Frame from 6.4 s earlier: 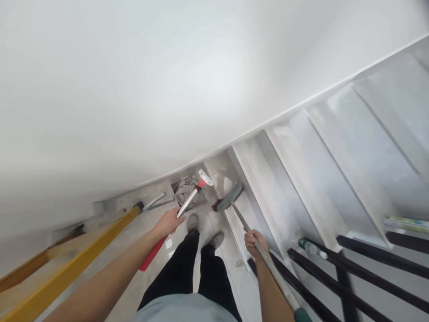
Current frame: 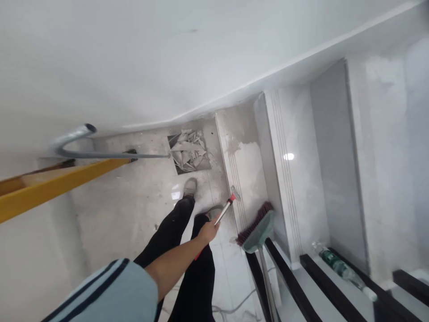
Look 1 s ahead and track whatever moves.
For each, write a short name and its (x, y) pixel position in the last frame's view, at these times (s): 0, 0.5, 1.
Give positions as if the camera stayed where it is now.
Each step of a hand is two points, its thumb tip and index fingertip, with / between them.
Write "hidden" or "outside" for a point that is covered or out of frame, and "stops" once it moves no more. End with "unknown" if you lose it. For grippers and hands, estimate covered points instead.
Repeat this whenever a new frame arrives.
red-handled metal scraper: (218, 221) (169, 201) (53, 210)
green broom with dark red bristles: hidden (239, 163) (243, 218)
left hand: (219, 223)/(218, 214) (172, 205)/(170, 193) (28, 232)/(31, 227)

